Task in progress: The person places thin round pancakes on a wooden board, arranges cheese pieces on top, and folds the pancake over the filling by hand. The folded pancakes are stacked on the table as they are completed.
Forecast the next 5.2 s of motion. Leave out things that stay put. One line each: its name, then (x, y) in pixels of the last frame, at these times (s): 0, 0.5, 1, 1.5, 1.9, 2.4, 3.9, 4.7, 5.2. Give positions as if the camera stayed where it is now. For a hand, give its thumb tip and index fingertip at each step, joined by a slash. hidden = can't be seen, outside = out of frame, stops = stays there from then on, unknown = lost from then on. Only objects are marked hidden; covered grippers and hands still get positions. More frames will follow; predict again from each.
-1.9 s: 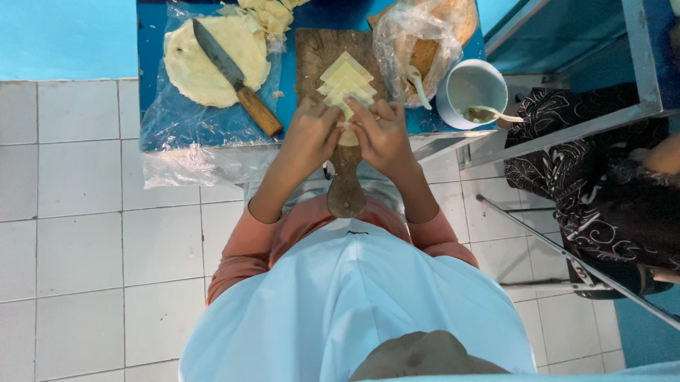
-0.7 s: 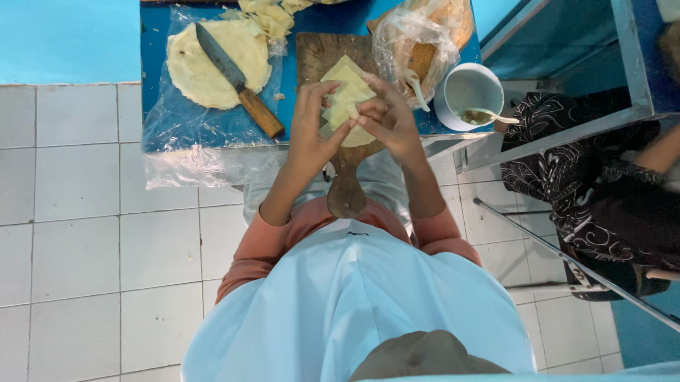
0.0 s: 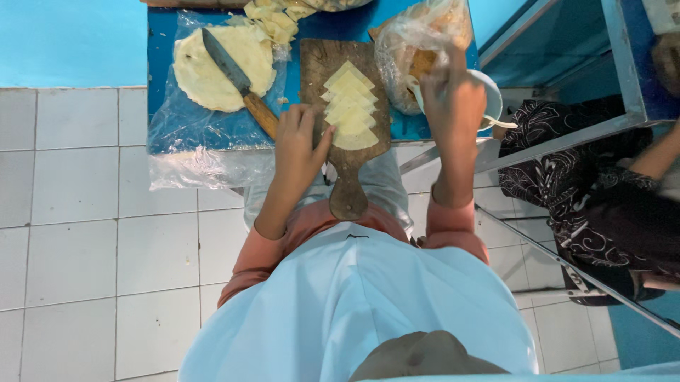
white plastic filling spoon: (416, 93) (420, 84) (419, 84) (432, 85) (401, 111) (363, 134) (412, 94) stops
left hand: (334, 129)/(321, 109) (334, 139)/(325, 128) (330, 135)/(323, 119) (329, 137)/(324, 118) (330, 137)/(326, 117) (331, 131)/(328, 116) (343, 141)/(346, 133) (340, 154)/(341, 140) (340, 134)/(342, 127)
right hand: (426, 78)/(447, 48) (422, 98)/(430, 74) (427, 94)/(431, 75) (456, 91)/(471, 67) (434, 112)/(449, 90) (389, 146)/(391, 139) (359, 138)/(371, 113) (355, 142)/(353, 116) (354, 133)/(354, 104)

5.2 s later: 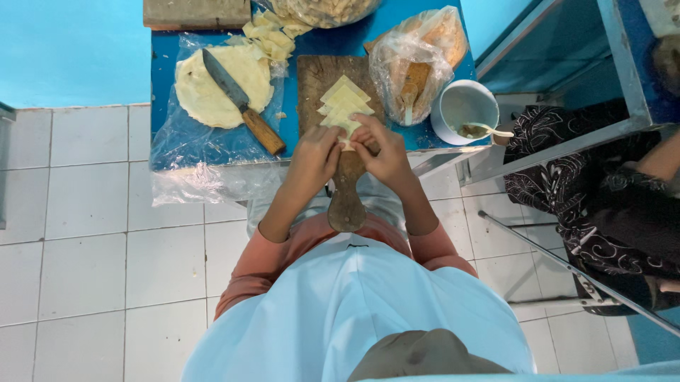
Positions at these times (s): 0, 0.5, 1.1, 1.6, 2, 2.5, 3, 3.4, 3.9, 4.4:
white plastic filling spoon: (409, 105) (409, 105) (409, 105) (409, 105) (409, 105) (409, 105) (409, 105) (409, 105) (418, 95) (414, 88)
thin pancake wedge: (345, 142) (345, 143) (345, 139) (343, 133) (343, 114) (350, 132) hidden hidden hidden hidden
left hand: (340, 146)/(341, 139) (338, 151)/(340, 146) (336, 137)/(338, 132) (333, 127)/(333, 116) (330, 132)/(325, 102) (348, 133)/(327, 95) (329, 130)/(314, 102) (332, 133)/(320, 113) (336, 136)/(328, 129) (332, 128)/(326, 110)
right hand: (354, 144)/(352, 117) (351, 147)/(348, 114) (350, 145)/(345, 113) (348, 136)/(344, 111) (359, 113)/(370, 80) (352, 134)/(353, 92) unknown

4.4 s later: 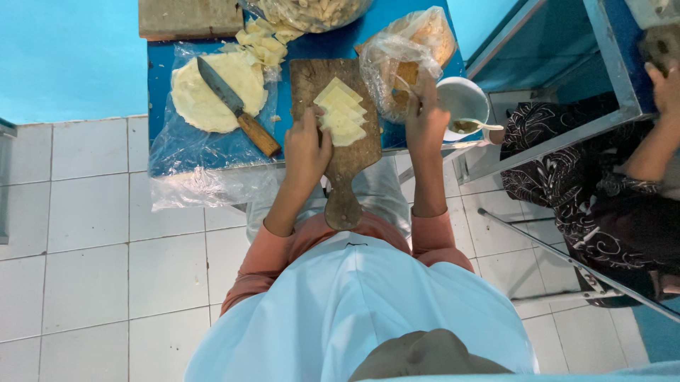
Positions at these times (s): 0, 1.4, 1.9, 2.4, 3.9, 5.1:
white plastic filling spoon: (406, 88) (346, 135) (425, 91) (404, 105) stops
left hand: (328, 130)/(321, 113) (326, 135)/(320, 119) (328, 136)/(331, 127) (334, 141)/(335, 135) (334, 141)/(334, 137) (329, 130)/(329, 126)
right hand: (415, 95)/(427, 72) (373, 156)/(368, 148) (426, 108)/(445, 81) (353, 142)/(364, 107) (346, 145)/(345, 116) (343, 128)/(333, 92)

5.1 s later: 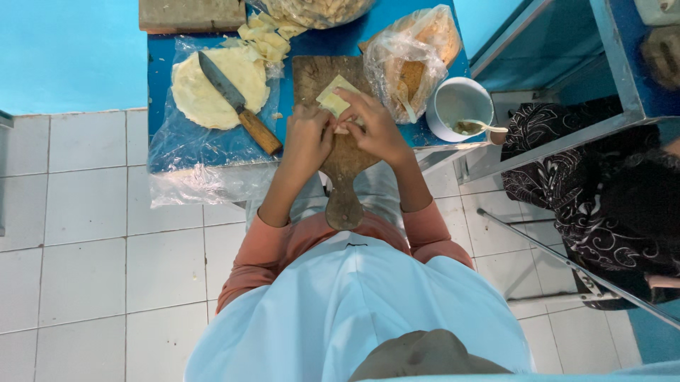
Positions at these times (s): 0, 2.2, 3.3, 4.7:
white plastic filling spoon: (406, 104) (406, 104) (413, 98) (349, 134)
left hand: (331, 128)/(331, 124) (329, 118)/(312, 95) (330, 127)/(326, 115) (322, 127)/(320, 116)
right hand: (345, 126)/(336, 90) (411, 7)/outside (428, 103)/(443, 76) (376, 152)/(371, 152)

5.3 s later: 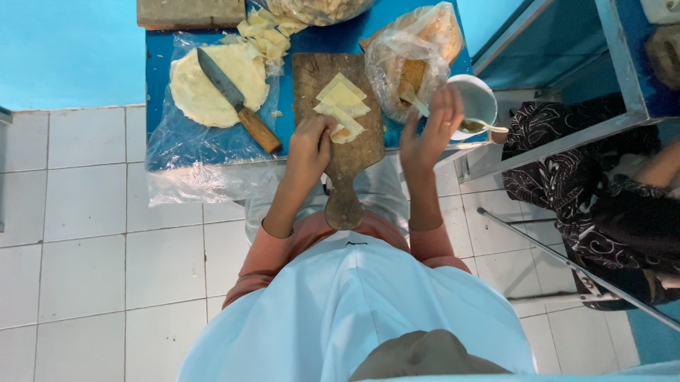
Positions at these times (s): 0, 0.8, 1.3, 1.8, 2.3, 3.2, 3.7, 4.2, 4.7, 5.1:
thin pancake wedge: (343, 126) (341, 127) (338, 122) (338, 126) (339, 123) (338, 121) (339, 120) (340, 114) (336, 107) (332, 105)
left hand: (327, 130)/(331, 125) (333, 135)/(337, 126) (333, 136)/(336, 128) (334, 146)/(334, 133) (333, 131)/(331, 124) (333, 130)/(334, 123) (331, 120)/(330, 117) (328, 122)/(329, 115) (327, 116)/(329, 110) (327, 117)/(321, 95)
right hand: (414, 108)/(431, 93) (351, 130)/(359, 98) (344, 137)/(342, 110) (350, 132)/(344, 111) (346, 131)/(341, 109) (345, 126)/(337, 97) (343, 123)/(336, 98) (341, 119)/(335, 95) (342, 113)/(332, 87) (342, 109)/(331, 77)

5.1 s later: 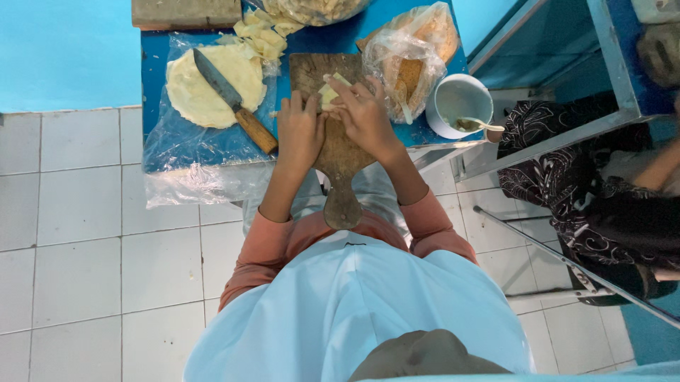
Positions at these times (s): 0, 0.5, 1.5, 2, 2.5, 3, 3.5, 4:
white plastic filling spoon: (405, 106) (405, 106) (405, 106) (405, 106) (405, 82) (419, 98) (385, 103) (347, 112)
thin pancake wedge: (329, 105) (354, 98) hidden hidden hidden hidden hidden hidden
thin pancake wedge: (338, 100) (338, 100) (338, 100) (338, 100) (338, 100) (338, 100) (340, 111) (338, 121)
left hand: (324, 117)/(318, 95) (330, 111)/(322, 90) (317, 111)/(306, 86) (329, 109)/(314, 94) (327, 103)/(315, 89) (329, 107)/(318, 89) (320, 115)/(316, 99) (318, 114)/(313, 106)
right hand: (339, 109)/(328, 77) (352, 97)/(365, 58) unknown

